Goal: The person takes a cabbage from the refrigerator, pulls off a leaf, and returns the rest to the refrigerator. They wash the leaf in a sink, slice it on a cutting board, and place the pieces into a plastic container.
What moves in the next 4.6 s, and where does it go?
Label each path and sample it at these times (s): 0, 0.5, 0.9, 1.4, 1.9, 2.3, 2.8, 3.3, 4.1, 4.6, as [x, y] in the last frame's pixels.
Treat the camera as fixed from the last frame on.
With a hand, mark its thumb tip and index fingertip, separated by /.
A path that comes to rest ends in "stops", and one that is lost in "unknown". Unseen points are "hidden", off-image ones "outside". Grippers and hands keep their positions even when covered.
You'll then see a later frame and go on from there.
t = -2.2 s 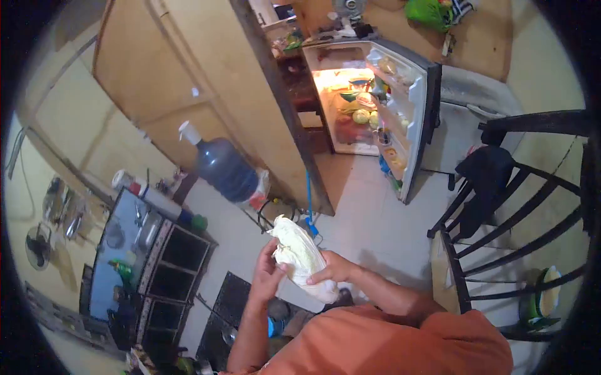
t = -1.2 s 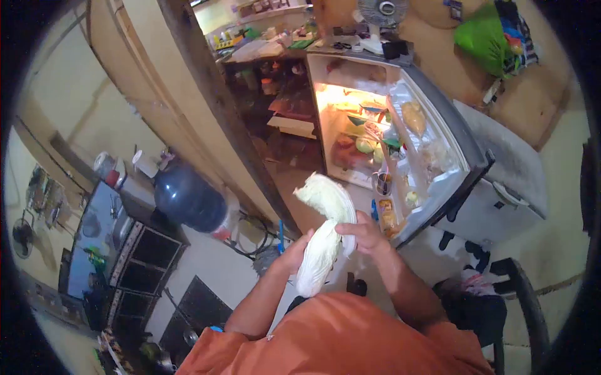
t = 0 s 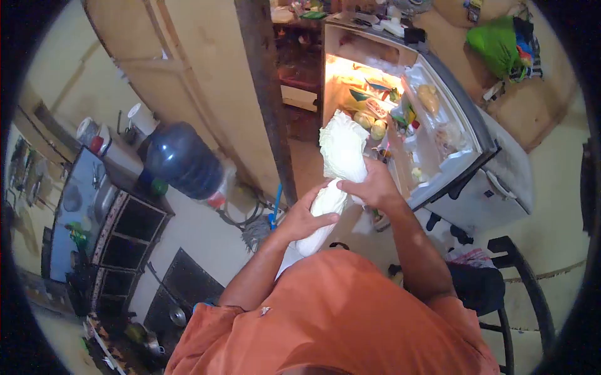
napa cabbage head: [321, 217] [311, 217] [304, 211] [304, 213] [304, 207] [310, 208] [306, 211] [298, 215] [295, 228] [294, 221]
napa cabbage leaves: [344, 150] [317, 145] [337, 184] [326, 196] [328, 190] [332, 189] [326, 194] [319, 200] [303, 178] [306, 175]
left hand: [337, 215]/[331, 183] [322, 207]/[307, 186] [297, 198]/[296, 187] [304, 196]/[296, 196] [309, 190]/[299, 189] [310, 185]/[306, 181] [305, 195]/[302, 178] [300, 222]/[297, 186] [304, 226]/[295, 194] [286, 207]/[294, 194]
right hand: [341, 182]/[341, 163] [323, 173]/[320, 152] [329, 191]/[328, 183] [317, 201]/[309, 194] [318, 194]/[310, 187] [322, 192]/[313, 187] [320, 193]/[307, 192] [312, 198]/[301, 195] [294, 194]/[297, 178] [295, 191]/[298, 171]

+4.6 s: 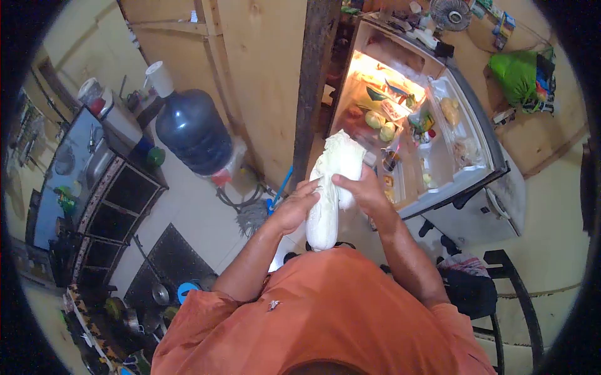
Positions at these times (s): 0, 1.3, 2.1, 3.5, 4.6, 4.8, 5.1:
napa cabbage head: [322, 208] [322, 192] [315, 194] [332, 210] [354, 161] [358, 133] [362, 103]
napa cabbage leaves: [347, 162] [356, 145] [346, 157] [365, 178] [437, 240] hidden hidden
left hand: [317, 192]/[324, 180] [330, 197]/[316, 171] [306, 182]/[314, 167] [322, 194]/[336, 192] [362, 154]/[359, 160] [365, 131]/[361, 136] [368, 105]/[360, 101]
right hand: [334, 176]/[336, 158] [341, 170]/[354, 154] [348, 155]/[343, 148] [353, 186]/[364, 173] [440, 235]/[443, 236] [449, 229]/[456, 227] [445, 204]/[450, 206]

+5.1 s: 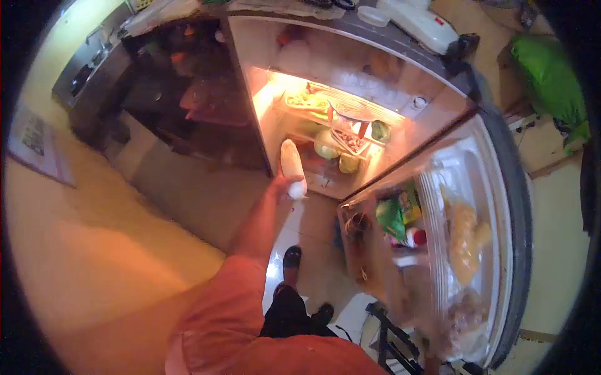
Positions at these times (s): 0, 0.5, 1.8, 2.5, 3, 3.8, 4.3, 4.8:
napa cabbage head: [293, 169] [292, 128] hidden hidden hidden hidden hidden hidden
napa cabbage leaves: hidden hidden hidden [440, 302] [439, 314] [440, 318] [414, 319] outside
refrigerator door: [437, 248] [437, 248] [437, 248] [437, 248] [437, 248] [432, 251] [412, 257] outside
left hand: [303, 176]/[291, 161] [303, 137]/[282, 128] unknown
right hand: [427, 326]/[436, 318] [431, 304]/[439, 300] [441, 315]/[447, 308] [447, 291]/[444, 287] [443, 306]/[449, 301] [448, 307]/[445, 304] [412, 311]/[416, 302] outside

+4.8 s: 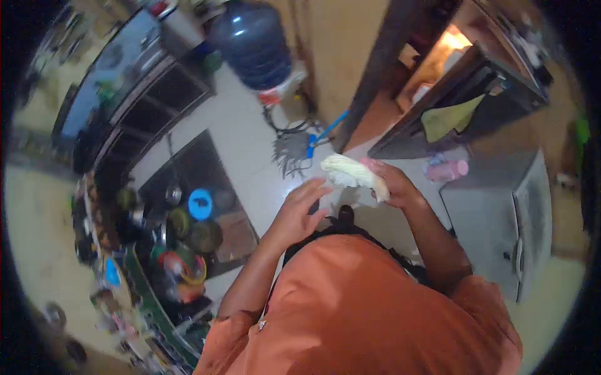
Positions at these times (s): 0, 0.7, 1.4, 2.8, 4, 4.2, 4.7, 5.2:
napa cabbage leaves: [355, 176] [210, 298] [166, 322] [126, 153] [123, 79] [128, 76] [135, 67] [134, 67]
refrigerator door: [455, 112] [375, 274] hidden hidden hidden hidden hidden hidden
curved chrome swivel faucet: hidden hidden [149, 35] [149, 35] [149, 35] [151, 30] [132, 40] [134, 30]
left hand: [325, 208]/[329, 184] [200, 291]/[192, 283] [155, 323]/[153, 312] [116, 152]/[119, 145] [122, 79]/[125, 80] [127, 76]/[131, 78] [134, 66]/[138, 67] [134, 67]/[136, 68]
right hand: [371, 163]/[359, 158] [191, 281]/[195, 288] [158, 322]/[146, 312] [137, 145]/[141, 144] [144, 32]/[152, 31] [146, 33]/[152, 37] [130, 44]/[134, 43] [123, 31]/[126, 27]

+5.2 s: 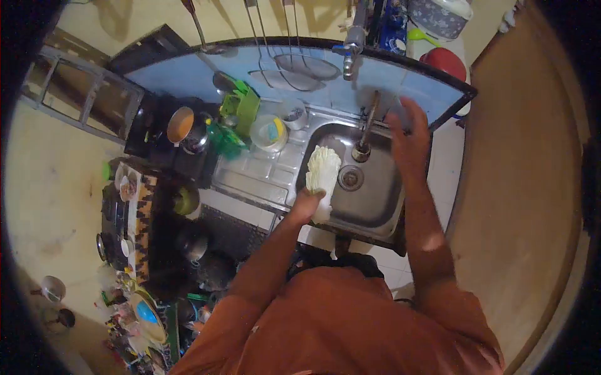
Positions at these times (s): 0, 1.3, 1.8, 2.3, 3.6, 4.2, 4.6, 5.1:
napa cabbage leaves: [322, 180] [332, 154] [337, 151] [335, 129] [336, 141] [323, 118] [328, 129] [332, 140]
left hand: [324, 190]/[324, 185] [338, 166]/[337, 158] [340, 163]/[341, 154] [325, 166]/[330, 136] [341, 142]/[337, 134] [338, 124]/[336, 125] [318, 113]/[329, 111] [319, 114]/[342, 112]
right hand: [390, 112]/[402, 99] [314, 65]/[337, 56] [370, 53]/[379, 40] [339, 104]/[333, 105] [327, 91]/[331, 95] [337, 113]/[348, 103] [340, 139]/[345, 128] [327, 120]/[347, 114]

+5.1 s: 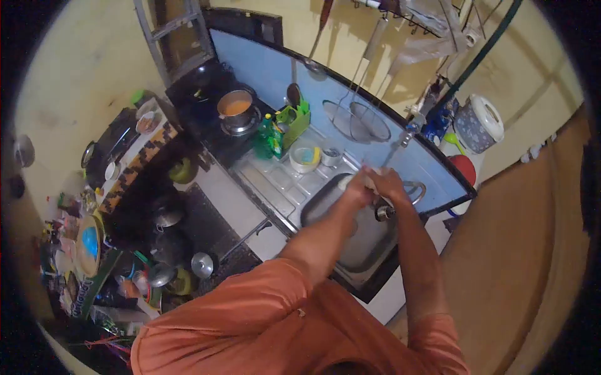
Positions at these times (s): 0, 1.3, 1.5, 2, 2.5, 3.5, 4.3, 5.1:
napa cabbage leaves: [361, 184] [387, 190] [385, 195] [356, 196] [353, 199] [347, 191] [355, 180] [350, 182]
left hand: [363, 160]/[377, 168] [372, 193]/[374, 195] [360, 197]/[365, 193] [350, 202]/[354, 187] [326, 170]/[334, 170] [349, 174]/[348, 167] [356, 175]/[353, 169] [344, 163]/[350, 161]
right hand: [367, 167]/[379, 171] [404, 127]/[408, 122] [403, 125]/[412, 125] [357, 197]/[373, 164] [354, 208]/[353, 193] [354, 173]/[355, 166] [357, 182]/[366, 163] [351, 179]/[356, 166]

